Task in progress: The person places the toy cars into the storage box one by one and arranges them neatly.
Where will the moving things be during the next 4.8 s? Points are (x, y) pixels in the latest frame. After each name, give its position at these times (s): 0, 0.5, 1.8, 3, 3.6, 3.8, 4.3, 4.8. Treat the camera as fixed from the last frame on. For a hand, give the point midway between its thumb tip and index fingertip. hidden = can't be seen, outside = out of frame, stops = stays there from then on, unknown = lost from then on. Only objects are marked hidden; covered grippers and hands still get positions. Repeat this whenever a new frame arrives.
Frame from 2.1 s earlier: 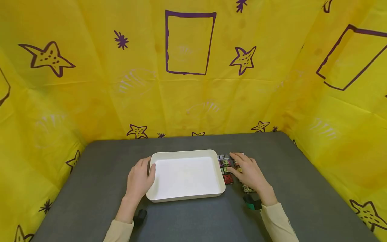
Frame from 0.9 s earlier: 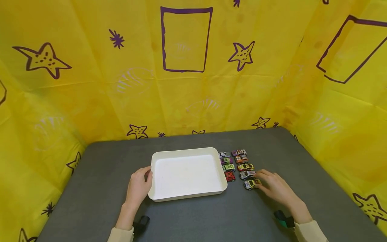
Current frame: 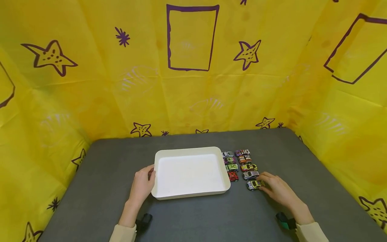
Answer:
yellow and white toy car: (255, 184) (254, 185) (244, 175) (227, 164) (219, 160) (216, 160) (208, 158) (202, 157)
right hand: (256, 187) (255, 188) (246, 177) (228, 167) (221, 164) (218, 163) (209, 161) (202, 159)

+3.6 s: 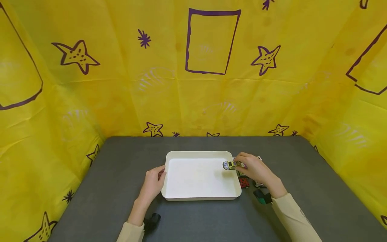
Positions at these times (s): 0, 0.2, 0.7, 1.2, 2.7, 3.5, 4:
yellow and white toy car: (232, 165) (229, 164) (221, 162) (214, 161) (197, 159) (188, 161) (184, 161)
right hand: (233, 168) (230, 167) (221, 164) (214, 162) (197, 161) (187, 163) (182, 163)

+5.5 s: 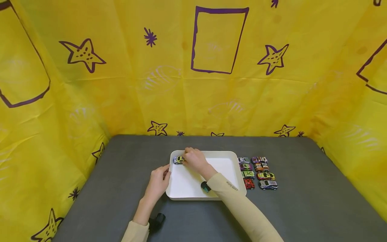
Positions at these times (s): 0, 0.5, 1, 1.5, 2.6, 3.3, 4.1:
right hand: (181, 161) (188, 159) (207, 158) (224, 161) (262, 179) (269, 184) (270, 187)

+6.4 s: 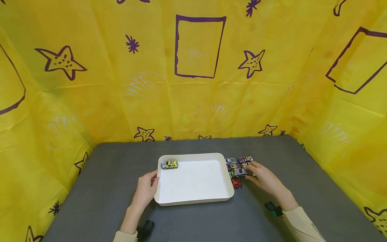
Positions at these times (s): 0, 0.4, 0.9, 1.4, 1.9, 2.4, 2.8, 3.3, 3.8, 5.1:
silver and purple toy car: (242, 173) (236, 169) (227, 168) (218, 166) (210, 165) (203, 165) (198, 165) (190, 166) (184, 167) (172, 170)
right hand: (244, 176) (237, 173) (228, 171) (219, 169) (212, 169) (205, 168) (199, 168) (191, 169) (185, 170) (172, 173)

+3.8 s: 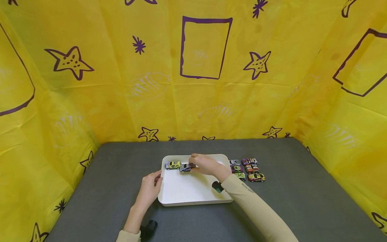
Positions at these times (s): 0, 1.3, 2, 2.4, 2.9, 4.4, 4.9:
silver and purple toy car: (188, 168) (176, 171) (173, 172) stops
right hand: (189, 171) (175, 174) (173, 175) (172, 175) (175, 172) (227, 171) (241, 174)

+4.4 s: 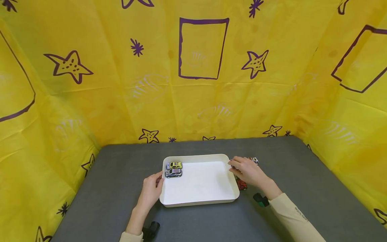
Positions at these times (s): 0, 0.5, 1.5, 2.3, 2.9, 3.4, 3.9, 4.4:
yellow and orange toy car: hidden hidden (257, 176) (257, 176) (257, 176) (256, 176) (255, 174) (250, 170)
right hand: (228, 170) (242, 174) (257, 178) (260, 178) (259, 178) (259, 178) (258, 176) (252, 173)

